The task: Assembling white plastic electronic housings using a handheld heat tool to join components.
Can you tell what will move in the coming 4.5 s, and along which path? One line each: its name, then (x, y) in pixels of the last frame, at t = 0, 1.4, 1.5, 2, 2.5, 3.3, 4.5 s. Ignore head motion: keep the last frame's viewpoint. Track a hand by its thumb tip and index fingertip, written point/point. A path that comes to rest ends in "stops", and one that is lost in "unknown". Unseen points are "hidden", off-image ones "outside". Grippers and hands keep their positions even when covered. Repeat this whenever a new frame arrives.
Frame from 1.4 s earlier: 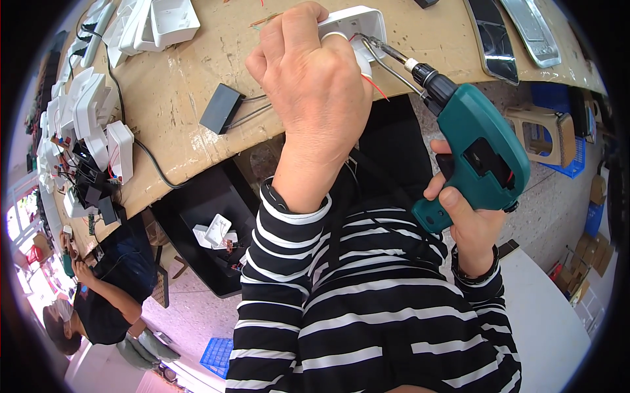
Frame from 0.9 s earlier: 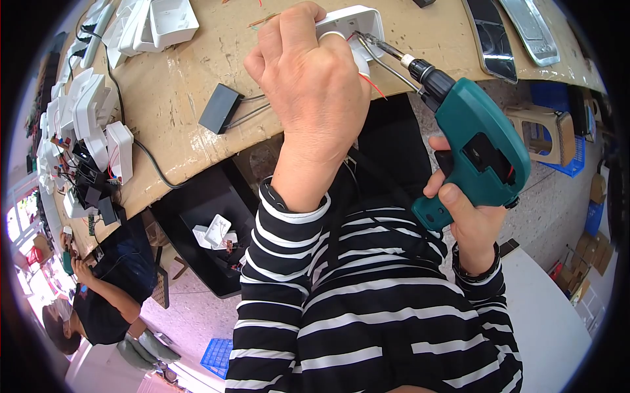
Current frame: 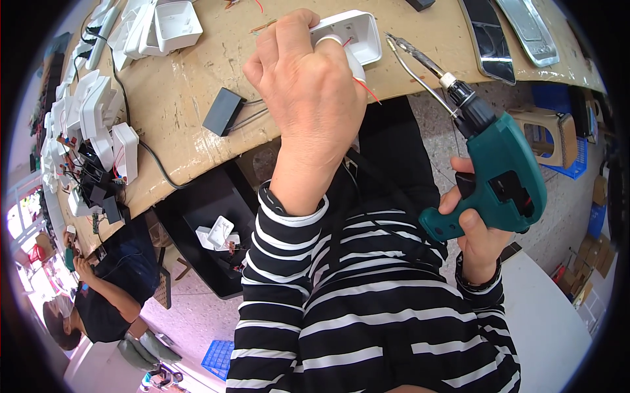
teal soldering gun: (500, 177) (494, 172) (489, 172) (478, 159) (473, 144) stops
left hand: (339, 59)/(331, 48) (332, 61)/(332, 58) (332, 57)/(327, 59) (336, 49)/(327, 51) (334, 49)/(327, 49) (335, 48)/(327, 44) (342, 47)/(333, 41)
right hand: (467, 211)/(486, 145) (459, 208)/(480, 144) (451, 210)/(472, 144) (437, 197)/(458, 133) (433, 184)/(456, 123) (432, 183)/(447, 133) (430, 185)/(452, 125)

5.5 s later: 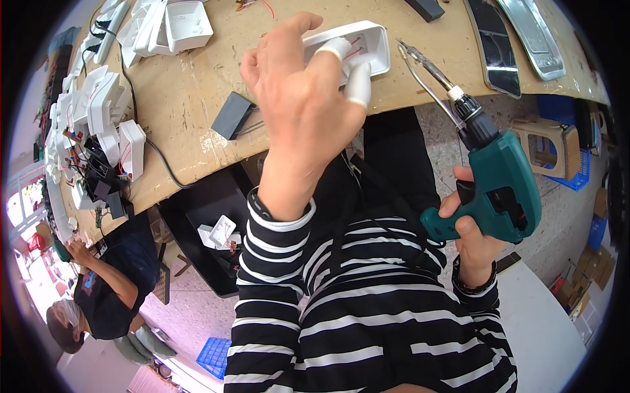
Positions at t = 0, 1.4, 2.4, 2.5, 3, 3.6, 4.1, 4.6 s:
teal soldering gun: (500, 187) (513, 169) (519, 181) (521, 179) (519, 156) (513, 129) (468, 87) (461, 97)
white plastic housing: (346, 52) (92, 95) stops
white plastic housing: (188, 25) (182, 25) (333, 75) (328, 77) stops
black battery with wired circuit board: hidden outside outside outside outside (169, 31) (287, 129) (339, 149)
left hand: (347, 70)/(335, 54) (176, 51)/(180, 45) (340, 99)/(345, 72) (233, 37)/outside outside unknown
right hand: (462, 219)/(487, 156) (482, 192)/(503, 139) (485, 203)/(506, 151) (488, 200)/(505, 149) (487, 176)/(502, 129) (492, 164)/(491, 99) (461, 132)/(432, 59) (465, 154)/(405, 87)

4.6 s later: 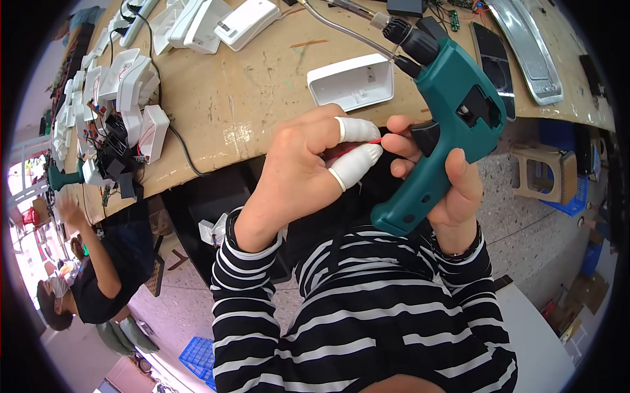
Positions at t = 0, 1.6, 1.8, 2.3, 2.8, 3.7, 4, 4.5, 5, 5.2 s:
teal soldering gun: (461, 106) (447, 132) (471, 133) (452, 94) (446, 89) (470, 209) (466, 202) (463, 184) (464, 175) (464, 175)
white plastic housing: (350, 84) (350, 84) (350, 84) (350, 84) (353, 81) (360, 77) stops
black battery with wired circuit board: (354, 147) (367, 153) (368, 154) (351, 106) (353, 103) (357, 81) stops
left hand: (364, 153)/(369, 140) (362, 155)/(358, 144) (366, 160)/(365, 143) (344, 114)/(344, 103) (342, 105)/(336, 102) (351, 92)/(343, 91) stops
right hand: (463, 151)/(415, 97) (437, 169)/(406, 132) (471, 169)/(427, 128) (450, 112)/(425, 74) (445, 106)/(420, 74) (436, 235)/(449, 189) (428, 231)/(442, 187) (430, 212)/(448, 167) (431, 206)/(447, 162) (431, 206)/(446, 164)

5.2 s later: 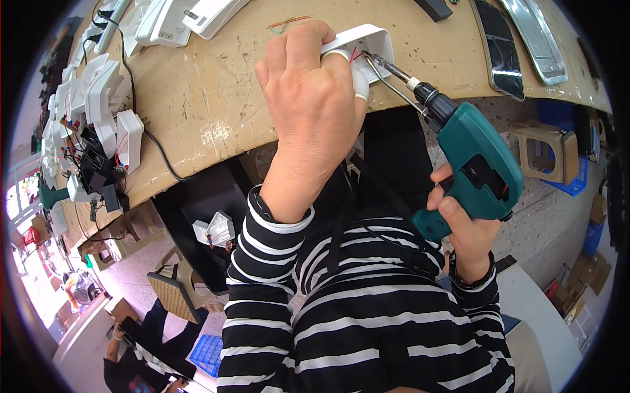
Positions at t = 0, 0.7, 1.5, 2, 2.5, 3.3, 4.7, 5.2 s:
teal soldering gun: (477, 163) (479, 162) (485, 169) (512, 180) (493, 117) (463, 74) (493, 165) (491, 149)
white plastic housing: (355, 54) (355, 53) (356, 53) (355, 54) (351, 57) (342, 61) (355, 55) (357, 54)
black battery with wired circuit board: (354, 59) (354, 58) (354, 58) (354, 56) (370, 75) (369, 83) (369, 123) (370, 124)
left hand: (346, 71)/(336, 73) (346, 71)/(336, 72) (346, 71)/(338, 73) (338, 74)/(334, 75) (363, 80)/(357, 63) (361, 108)/(359, 102) (348, 69)/(341, 63) (344, 65)/(340, 58)
right hand: (441, 200)/(456, 151) (442, 201)/(458, 152) (446, 206)/(468, 148) (477, 218)/(495, 147) (493, 164)/(458, 93) (474, 103)/(419, 64) (464, 203)/(470, 142) (459, 187)/(470, 126)

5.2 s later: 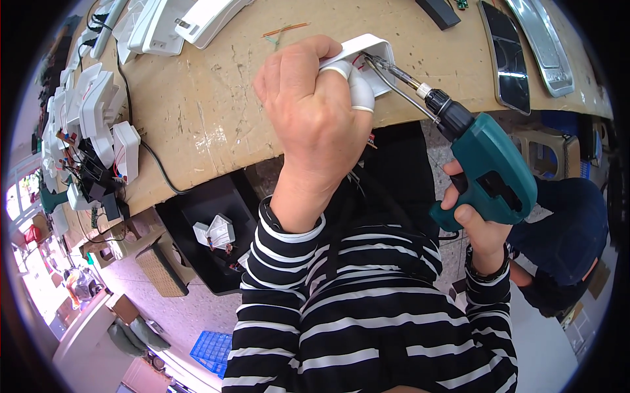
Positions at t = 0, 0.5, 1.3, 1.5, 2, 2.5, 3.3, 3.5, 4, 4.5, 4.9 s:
teal soldering gun: (493, 170) (495, 168) (491, 173) (491, 175) (494, 178) (489, 180) (481, 197) (474, 205) (491, 196) (485, 170) (485, 164)
white plastic housing: (358, 66) (359, 66) (360, 66) (361, 66) (360, 66) (358, 67) (282, 54) (293, 62) (349, 64) (355, 64) (358, 64)
black battery with wired circuit board: (369, 141) (370, 141) (370, 143) (371, 143) (371, 143) (369, 145) (334, 126) (344, 132) (370, 140) stops
left hand: (344, 77)/(340, 71) (344, 77)/(340, 71) (346, 75)/(343, 71) (345, 76)/(342, 72) (345, 76)/(342, 72) (343, 79)/(341, 72) (327, 56)/(320, 49) (326, 64)/(316, 52) (344, 74)/(340, 68) (347, 79)/(346, 75) (350, 80)/(348, 73)
right hand: (457, 208)/(473, 143) (455, 207)/(468, 152) (451, 207)/(468, 151) (454, 211)/(472, 151) (454, 215)/(473, 152) (449, 217)/(469, 155) (453, 239)/(488, 191) (444, 241)/(454, 209) (456, 231)/(471, 178) (451, 206)/(466, 147) (452, 202)/(464, 148)

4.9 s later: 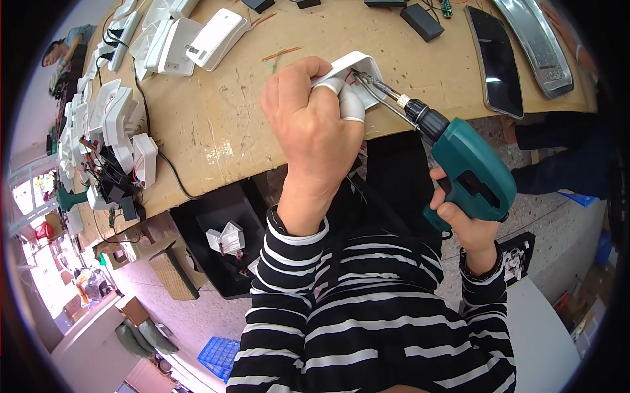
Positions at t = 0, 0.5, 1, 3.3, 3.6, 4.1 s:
teal soldering gun: (472, 170) (474, 170) (476, 177) (501, 190) (502, 165) (496, 157)
white plastic housing: (349, 82) (349, 81) (351, 81) (104, 108) stops
white plastic housing: (178, 47) (178, 47) (178, 47) (178, 47) (191, 49) (172, 93)
left hand: (339, 97)/(336, 92) (338, 98)/(336, 92) (342, 96)/(337, 94) (168, 79)/(160, 62) (189, 24)/(191, 23) (155, 116)/(147, 89)
right hand: (439, 208)/(452, 156) (438, 205)/(451, 167) (441, 213)/(459, 156) (465, 226)/(488, 152) (469, 201)/(485, 136) (468, 194)/(477, 132)

